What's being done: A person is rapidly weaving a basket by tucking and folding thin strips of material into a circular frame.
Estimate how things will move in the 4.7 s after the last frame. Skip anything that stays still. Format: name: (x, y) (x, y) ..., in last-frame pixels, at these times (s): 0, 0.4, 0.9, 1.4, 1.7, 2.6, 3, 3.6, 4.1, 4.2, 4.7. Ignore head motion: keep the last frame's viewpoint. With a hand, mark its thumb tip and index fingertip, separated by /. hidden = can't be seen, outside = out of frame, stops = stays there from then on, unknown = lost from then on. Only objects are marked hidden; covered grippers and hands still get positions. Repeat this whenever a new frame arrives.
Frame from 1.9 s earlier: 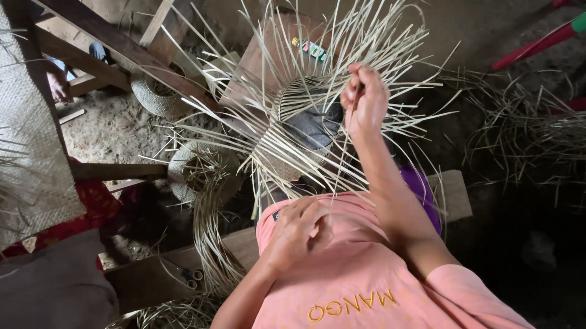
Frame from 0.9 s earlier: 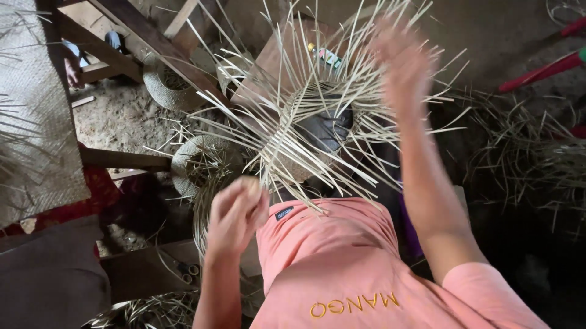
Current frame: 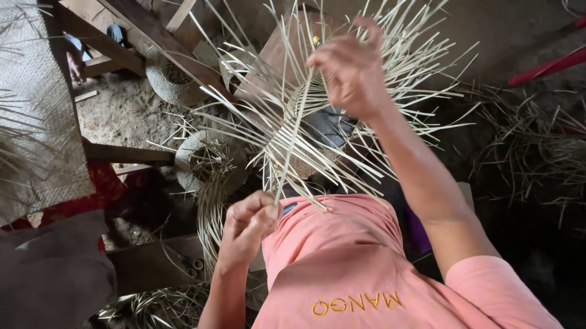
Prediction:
thin straw strip: (295, 133) (330, 130) (282, 161) hidden hidden hidden hidden hidden hidden hidden hidden
left hand: (274, 209)/(272, 222) (249, 249)/(245, 261) (250, 178)/(257, 183) (269, 179)/(299, 176) (229, 153)/(240, 158) (263, 153)/(264, 151) (262, 151)/(263, 150) (258, 151)/(254, 163) (259, 154)/(259, 155) (258, 154)/(259, 153) (258, 152)/(262, 147)

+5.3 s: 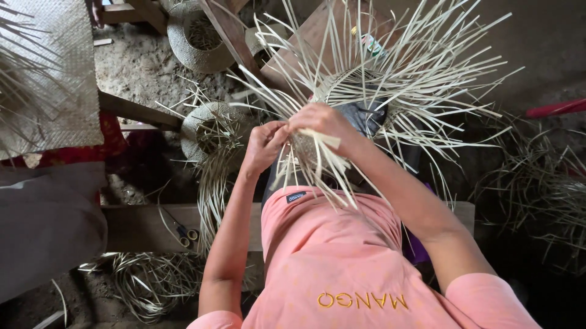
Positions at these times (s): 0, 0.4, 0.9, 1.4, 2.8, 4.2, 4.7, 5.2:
partly woven straw basket: (342, 111) (342, 113) (341, 112) (343, 113) (343, 109) (344, 109) (358, 109) (357, 111)
left hand: (290, 129)/(293, 132) (288, 130)/(292, 132) (290, 126)/(292, 129) (295, 124)/(296, 132) (304, 117)/(303, 122) (308, 106)/(312, 115) (311, 109)/(313, 115) (316, 105)/(315, 115)
right hand: (295, 129)/(292, 130) (296, 124)/(295, 125) (290, 118)/(292, 115) (296, 116)/(301, 116) (299, 115)/(311, 111) (316, 126)/(324, 127) (355, 167)/(353, 165) (396, 196)/(394, 198)

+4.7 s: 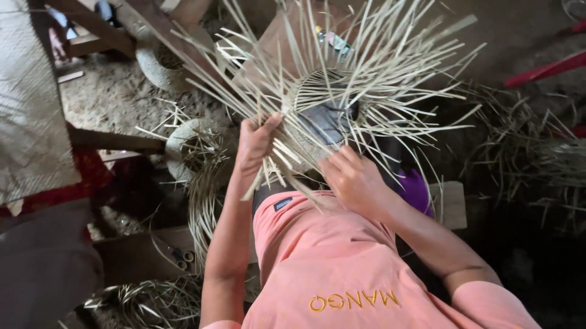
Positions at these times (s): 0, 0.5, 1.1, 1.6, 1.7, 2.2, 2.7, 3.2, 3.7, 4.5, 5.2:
partly woven straw basket: (322, 111) (322, 114) (321, 113) (318, 114) (316, 114) (317, 114) (312, 115) (309, 116) stops
thin straw strip: hidden hidden (354, 162) (357, 169) (356, 169) (445, 134) (347, 105) (352, 122) (337, 117) (301, 100) hidden
left hand: (278, 118)/(281, 123) (281, 114)/(281, 124) (283, 116)/(281, 133) (283, 114)/(280, 133) (283, 116)/(280, 135) (287, 119)/(282, 129) (272, 115)/(274, 123) (258, 142)/(260, 146) (252, 149)/(248, 160) (254, 180)/(252, 192) (253, 159)/(250, 152)
right hand: (327, 170)/(325, 168) (369, 193)/(368, 196) (365, 177)/(366, 180) (374, 178)/(373, 182) (370, 178)/(369, 183) (477, 147)/(464, 155) (272, 150)/(267, 147) (266, 145)/(257, 135) (267, 125)/(266, 122) (332, 54)/(328, 60) (260, 138)/(261, 136)

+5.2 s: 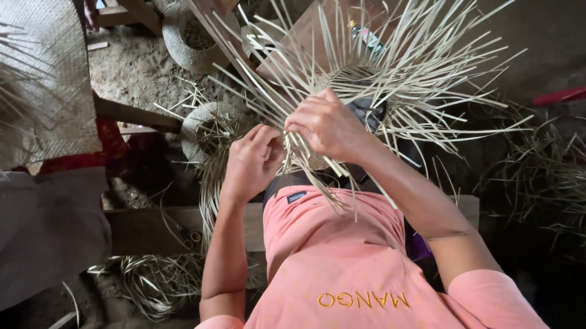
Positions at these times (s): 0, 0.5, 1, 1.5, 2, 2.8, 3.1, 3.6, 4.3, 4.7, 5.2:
left hand: (279, 148)/(278, 140) (243, 145)/(245, 141) (286, 132)/(284, 131) (283, 134)/(279, 135) (282, 135)/(280, 135) (286, 135)/(287, 132) (284, 130)/(289, 132) (286, 127)/(291, 138) (291, 123)/(292, 132) (293, 121)/(295, 134) (293, 117)/(296, 125)
right hand: (288, 128)/(290, 126) (299, 118)/(308, 116) (293, 119)/(303, 113) (281, 127)/(288, 124) (281, 128)/(288, 122) (281, 124)/(286, 122) (291, 133)/(289, 133) (295, 127)/(291, 127) (302, 124)/(299, 128) (302, 118)/(308, 114) (315, 143)/(314, 140)

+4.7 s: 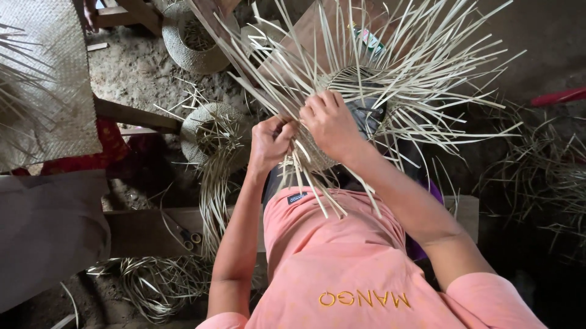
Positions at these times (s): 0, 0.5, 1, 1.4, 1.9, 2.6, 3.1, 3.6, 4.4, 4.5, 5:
left hand: (295, 123)/(297, 136) (295, 119)/(298, 127) (305, 117)/(297, 115) (317, 112)/(314, 106) (314, 112)/(316, 104) (319, 106)/(317, 108) (311, 111)/(302, 116) (290, 113)/(285, 122) (287, 130)/(290, 131) (286, 129)/(289, 133) (287, 132)/(289, 136)
right hand: (304, 120)/(310, 116) (316, 144)/(316, 142) (341, 137)/(339, 133) (334, 144)/(336, 114) (332, 112)/(327, 106) (320, 98)/(323, 98) (311, 111)/(313, 114) (255, 171)/(252, 160) (368, 139)/(361, 134) (366, 135)/(367, 123) (369, 105)/(360, 109)

